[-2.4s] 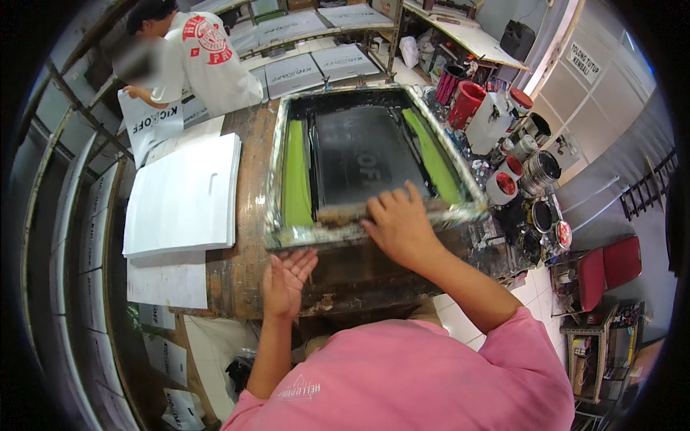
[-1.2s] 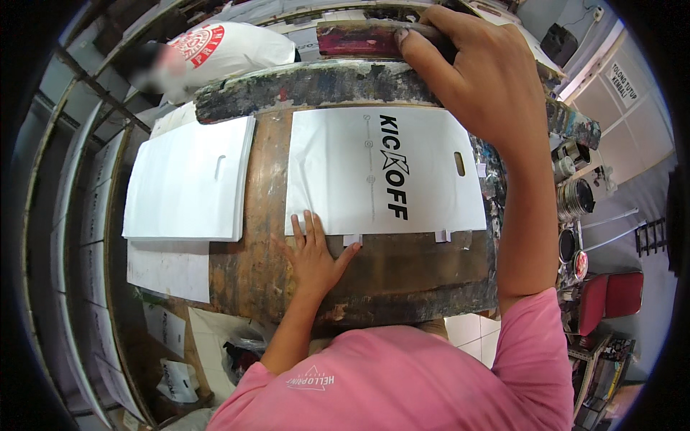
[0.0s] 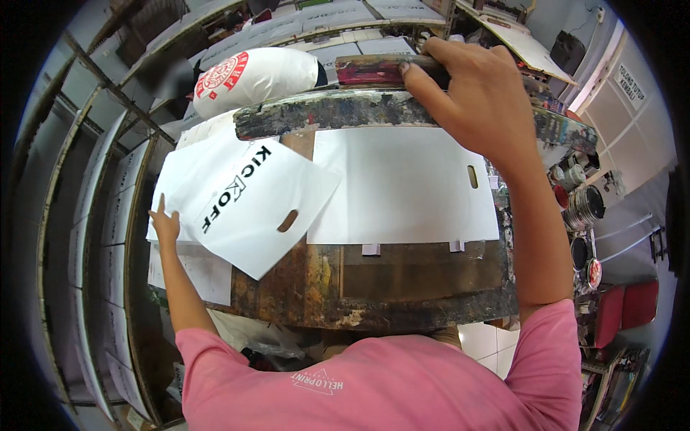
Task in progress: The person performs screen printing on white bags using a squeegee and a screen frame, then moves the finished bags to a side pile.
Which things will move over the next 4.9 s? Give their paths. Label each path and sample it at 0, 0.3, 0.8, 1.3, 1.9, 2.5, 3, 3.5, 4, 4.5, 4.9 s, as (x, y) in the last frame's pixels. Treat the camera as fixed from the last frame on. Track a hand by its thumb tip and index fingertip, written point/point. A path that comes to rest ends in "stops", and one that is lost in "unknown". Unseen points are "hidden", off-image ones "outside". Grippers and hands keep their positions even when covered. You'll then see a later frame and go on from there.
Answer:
wooden screen printing frame: (404, 113) (417, 162) (418, 186) (414, 182) (421, 180) (444, 138) (439, 111) (433, 114) (437, 125) (417, 181) (413, 184)
wooden squeegee: (410, 71) (430, 180) (420, 250) (413, 129) (430, 251) (442, 117) (433, 75) (436, 79) (449, 101) (427, 171) (412, 120)
white plastic bag: (401, 185) (401, 185) (401, 185) (401, 185) (401, 185) (401, 185) (423, 186) (356, 195) (261, 197) stops
left hand: (171, 212)/(158, 197) (264, 245)/(311, 205) (302, 267)/(339, 269) (299, 271)/(339, 275) (301, 270)/(340, 264) (373, 252)/(349, 222) (383, 212)/(361, 191) (263, 210)/(254, 192) (231, 182)/(219, 170) (313, 265)/(344, 266) (311, 270)/(340, 273)
right hand: (413, 70)/(439, 65) (414, 190)/(432, 151) (405, 265)/(408, 245) (394, 136)/(404, 127) (413, 263)/(422, 244) (418, 122)/(448, 111) (422, 75)/(451, 70) (422, 78)/(453, 76) (428, 101)/(454, 76) (423, 178)/(416, 164) (395, 125)/(398, 116)

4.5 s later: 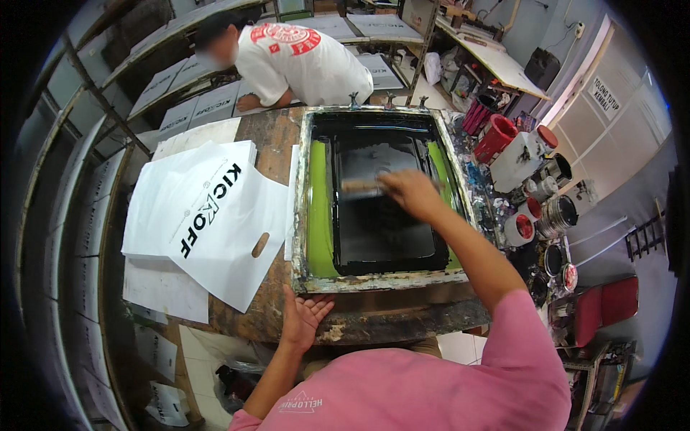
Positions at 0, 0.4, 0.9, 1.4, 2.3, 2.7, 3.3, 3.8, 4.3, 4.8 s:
wooden screen printing frame: (383, 197) (378, 200) (381, 202) (386, 201) (380, 110) (382, 103) (378, 126) (375, 196) stops
wooden squeegee: (392, 186) (375, 135) (387, 228) (395, 260) (384, 74) (389, 67) (387, 94) (391, 266) (378, 189) (379, 183)
white plastic bag: (291, 205) (291, 205) (291, 205) (291, 205) (376, 197) (368, 196) (200, 204) stops
left hand: (282, 287)/(312, 286) (280, 292)/(308, 293) (280, 288)/(312, 289) (281, 282)/(310, 278) (344, 232)/(313, 211) (282, 218)/(271, 202) (148, 208)/(126, 199) (280, 280)/(324, 280) (283, 296)/(316, 301) (282, 293)/(314, 292)
right hand: (388, 193)/(381, 180) (358, 141)/(362, 132) (371, 239)/(378, 224) (377, 271)/(387, 254) (382, 73)/(411, 73) (386, 64)/(415, 66) (384, 92)/(409, 70) (384, 279)/(389, 263) (364, 200)/(371, 186) (359, 187)/(369, 183)

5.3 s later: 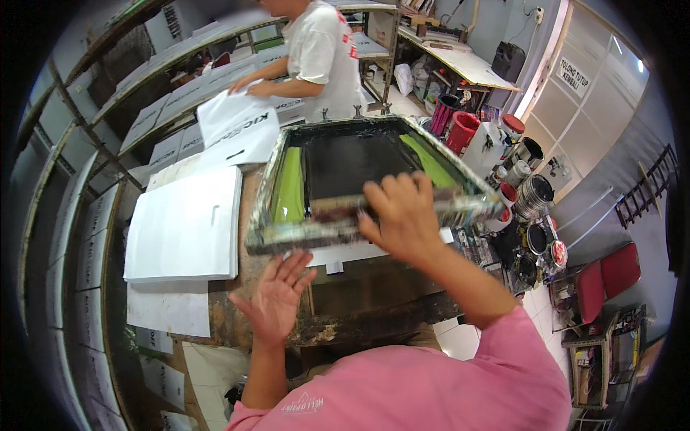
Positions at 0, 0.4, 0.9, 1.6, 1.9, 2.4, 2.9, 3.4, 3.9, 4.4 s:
wooden screen printing frame: (367, 178) (356, 156) (336, 123) (335, 149) (344, 167) (360, 202) (357, 207) (359, 206) (359, 193) (342, 147)
wooden squeegee: (379, 205) (365, 148) (349, 90) (348, 121) (368, 156) (356, 164) (349, 168) (373, 266) (368, 223) (338, 111)
white plastic bag: (350, 253) (350, 253) (350, 187) (233, 253) (214, 241) stops
white plastic bag: hidden hidden (338, 223) (338, 223) (338, 223) (338, 223) (338, 223) (338, 223) (338, 223) (357, 211)
left hand: (240, 290)/(288, 252) (331, 276)/(300, 253) (314, 212)/(302, 205) (159, 261)/(148, 249) (279, 266)/(258, 226) (268, 290)/(307, 289) (269, 297)/(300, 298) (279, 292)/(299, 289) (235, 281)/(279, 260) (330, 276)/(295, 253)
right hand: (363, 219)/(374, 198) (351, 154)/(373, 142) (351, 91)/(370, 84) (346, 121)/(369, 111) (366, 160)/(376, 107) (354, 172)/(346, 162) (333, 177)/(339, 165) (359, 279)/(363, 262) (351, 232)/(363, 213) (334, 111)/(361, 104)

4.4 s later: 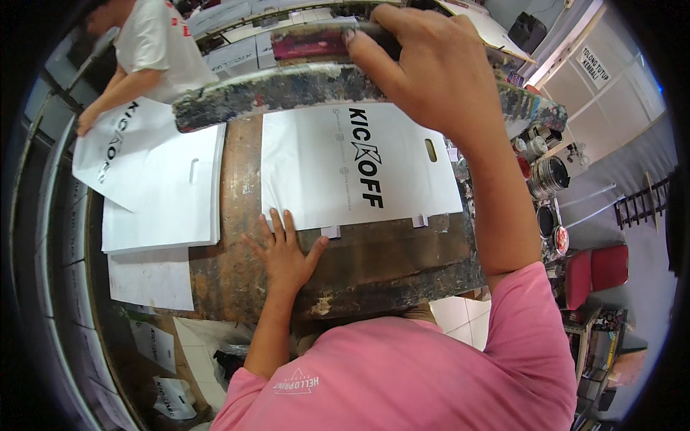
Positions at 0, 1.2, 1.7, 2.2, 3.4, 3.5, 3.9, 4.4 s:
wooden screen printing frame: (361, 92) (370, 87) (362, 157) (359, 160) (380, 116) (374, 107) (369, 72) (368, 65)
wooden squeegee: (361, 43) (375, 52) (379, 234) (360, 149) (403, 120) (397, 102) (392, 38) (390, 24)
white plastic bag: (359, 167) (194, 202) (189, 206) stops
white plastic bag: hidden (265, 172) (265, 172) (265, 172) (265, 172) (265, 172) (358, 174) (298, 186)
left hand: (324, 239)/(284, 212) (143, 193)/(120, 187) (252, 258)/(295, 254) (257, 273)/(291, 274) (317, 239)/(293, 200) (320, 232)/(285, 201) (333, 219)/(293, 193) (211, 225)/(191, 199)
right hand: (356, 41)/(393, 39) (367, 50)/(390, 24) (365, 246)/(374, 231) (344, 162)/(351, 149) (379, 127)/(404, 111) (369, 108)/(399, 94) (365, 34)/(409, 38) (375, 22)/(412, 28)

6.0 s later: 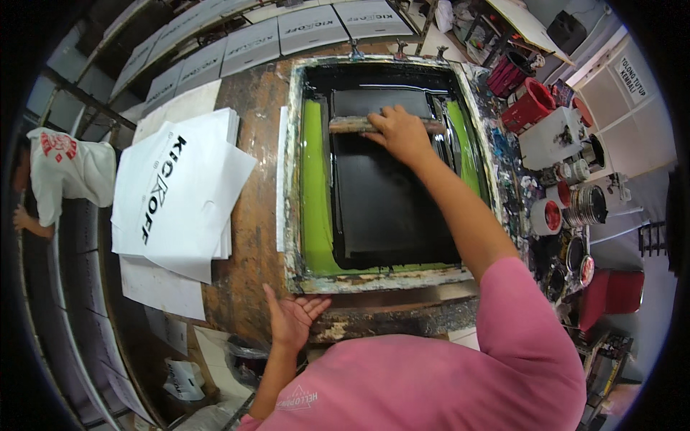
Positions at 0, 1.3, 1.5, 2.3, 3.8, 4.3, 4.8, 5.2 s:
wooden screen printing frame: (390, 175) (427, 158) (407, 135) (410, 128) (384, 167) (393, 170) (423, 175) (391, 118)
wooden squeegee: (387, 126) (434, 102) (417, 62) (434, 67) (383, 111) (410, 252) (455, 157) (433, 58)
white plastic bag: (281, 181) (281, 181) (385, 185) (260, 199) (178, 216) stops
white plastic bag: hidden hidden hidden (281, 179) (281, 179) (281, 179) (281, 179) (383, 187)
left hand: (261, 285)/(300, 288) (343, 260)/(301, 223) (351, 262)/(308, 227) (158, 234)/(147, 222) (268, 287)/(307, 284) (270, 282)/(312, 268) (283, 280)/(288, 208) (355, 263)/(311, 229)
right hand: (368, 136)/(376, 122) (413, 114)/(459, 99) (413, 64)/(452, 45) (424, 73)/(470, 68) (362, 124)/(372, 112) (390, 264)/(399, 248) (416, 172)/(455, 147) (412, 67)/(470, 49)

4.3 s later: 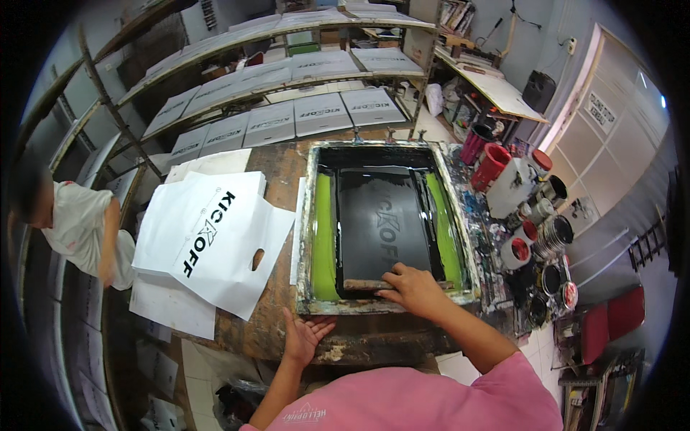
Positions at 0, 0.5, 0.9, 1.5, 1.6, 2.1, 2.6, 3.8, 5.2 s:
wooden screen printing frame: (383, 224) (391, 200) (371, 168) (371, 155) (379, 156) (375, 176) (382, 223) (379, 228) (377, 150)
wooden squeegee: (397, 286) (407, 189) (389, 139) (389, 121) (396, 127) (391, 153) (405, 268) (391, 290) (380, 120)
white plastic bag: (298, 232) (298, 232) (376, 243) (348, 238) (321, 248) (208, 272) (212, 260) stops
white plastic bag: hidden hidden hidden (295, 230) (295, 230) (295, 230) (295, 230) (295, 230) (382, 219)
left hand: (281, 307)/(316, 307) (301, 281)/(307, 239) (353, 298)/(318, 272) (263, 256)/(254, 241) (235, 260)/(225, 244) (143, 257)/(126, 249) (272, 303)/(313, 299) (279, 306)/(314, 310) (325, 235)/(313, 222)
right hand: (380, 295)/(388, 283) (386, 197)/(407, 184) (378, 143)/(408, 131) (381, 128)/(408, 114) (388, 133)/(413, 120) (380, 159)/(406, 147) (400, 273)/(391, 257) (377, 299)/(380, 282) (387, 119)/(409, 123)

